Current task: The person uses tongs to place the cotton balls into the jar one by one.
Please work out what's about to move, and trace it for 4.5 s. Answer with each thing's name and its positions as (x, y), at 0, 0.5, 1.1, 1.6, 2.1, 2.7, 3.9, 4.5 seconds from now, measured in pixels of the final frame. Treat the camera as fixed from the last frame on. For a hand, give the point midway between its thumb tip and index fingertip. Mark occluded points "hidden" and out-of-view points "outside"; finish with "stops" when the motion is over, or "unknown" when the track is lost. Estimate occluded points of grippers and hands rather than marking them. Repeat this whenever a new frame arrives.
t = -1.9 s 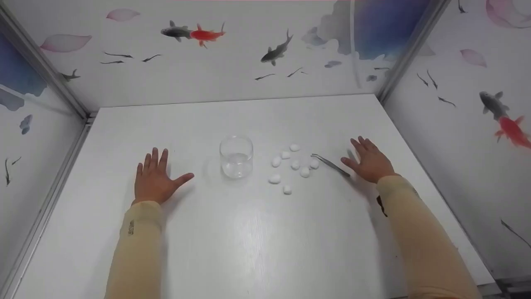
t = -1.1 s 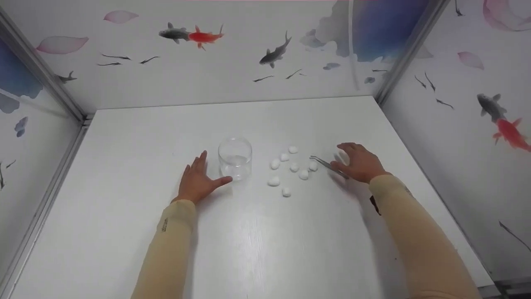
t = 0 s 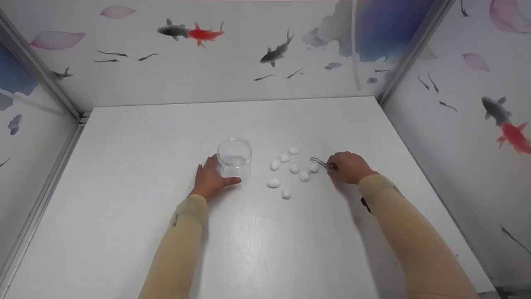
metal tweezers: (327, 165) (327, 165) (326, 164) (331, 157) (329, 162) (330, 165) (316, 153) (275, 136)
white cotton ball: (314, 168) (314, 168) (314, 168) (314, 168) (314, 168) (314, 168) (302, 159) (262, 140)
right hand: (332, 170) (331, 170) (331, 168) (336, 162) (334, 165) (335, 168) (323, 155) (284, 139)

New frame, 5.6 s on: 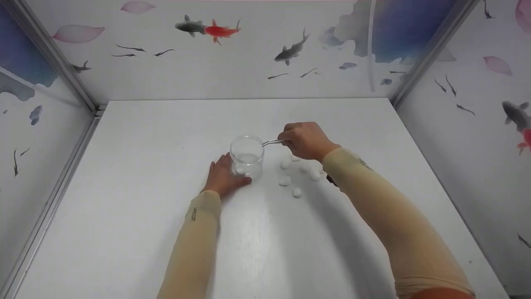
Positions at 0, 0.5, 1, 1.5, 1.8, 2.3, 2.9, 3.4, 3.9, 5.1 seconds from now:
metal tweezers: (277, 141) (308, 153) (326, 166) (329, 170) (328, 172) (329, 172) (327, 173) (327, 170) (324, 164) (268, 141)
white cotton ball: (315, 175) (315, 175) (315, 175) (315, 175) (315, 175) (315, 175) (316, 176) (314, 175) (311, 169) (256, 149)
right hand: (285, 143) (316, 156) (333, 168) (335, 172) (334, 173) (335, 174) (334, 175) (334, 172) (331, 165) (277, 142)

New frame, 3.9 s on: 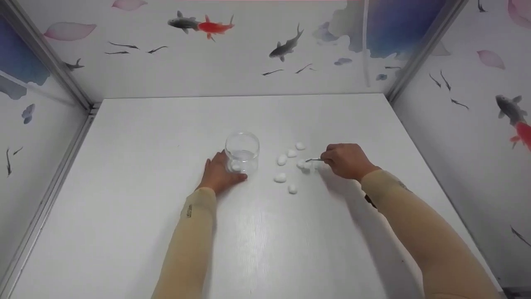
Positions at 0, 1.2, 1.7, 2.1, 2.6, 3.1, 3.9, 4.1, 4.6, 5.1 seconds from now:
metal tweezers: (319, 159) (263, 138) (265, 140) (290, 139) (311, 144) stops
white cotton ball: (306, 165) (251, 145) hidden hidden hidden hidden hidden hidden hidden hidden
right hand: (326, 161) (272, 139) (273, 142) (298, 141) (319, 146) stops

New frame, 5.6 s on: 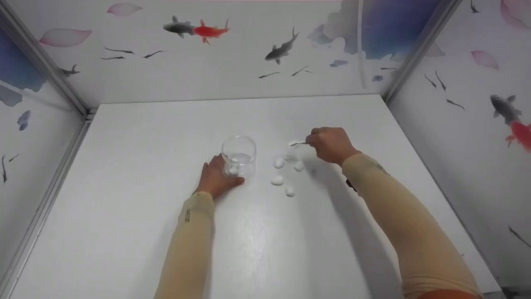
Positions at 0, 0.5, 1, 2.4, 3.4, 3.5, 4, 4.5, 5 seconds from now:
metal tweezers: (304, 143) (286, 137) (260, 140) (287, 147) (311, 157) stops
white cotton ball: (293, 145) (275, 139) (250, 142) hidden hidden hidden hidden hidden hidden
right hand: (312, 145) (296, 139) (271, 142) (295, 149) (319, 159) (320, 159) (322, 159) (319, 161) (319, 162)

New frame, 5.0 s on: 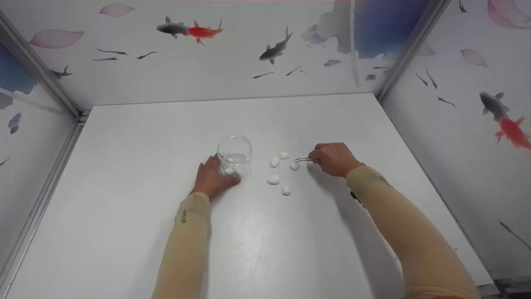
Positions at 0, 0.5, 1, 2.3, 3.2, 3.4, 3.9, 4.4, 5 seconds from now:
metal tweezers: (308, 159) (307, 159) (308, 162) (306, 155) (268, 134) (259, 137) (254, 145) (265, 140) (297, 144)
white cotton ball: (295, 165) (295, 165) (295, 166) (293, 161) (257, 140) (247, 143) (242, 154) hidden hidden
right hand: (314, 161) (314, 161) (315, 163) (314, 156) (279, 136) (270, 138) (264, 146) (274, 141) (305, 146)

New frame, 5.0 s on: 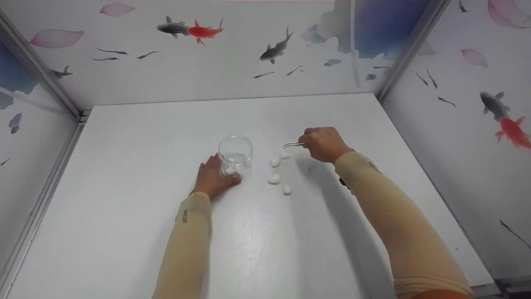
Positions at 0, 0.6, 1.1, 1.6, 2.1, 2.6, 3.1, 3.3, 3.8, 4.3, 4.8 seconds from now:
metal tweezers: (297, 144) (303, 148) (301, 149) (297, 152) (296, 153) (301, 148) (288, 136) (277, 132) (255, 143) (256, 145) (272, 140)
white cotton ball: (285, 154) (285, 154) (285, 154) (285, 154) (284, 155) (287, 151) (277, 138) (264, 135) (242, 148) hidden hidden
right hand: (305, 146) (311, 150) (308, 151) (304, 154) (304, 155) (309, 150) (298, 138) (286, 134) (265, 143) (266, 145) (280, 141)

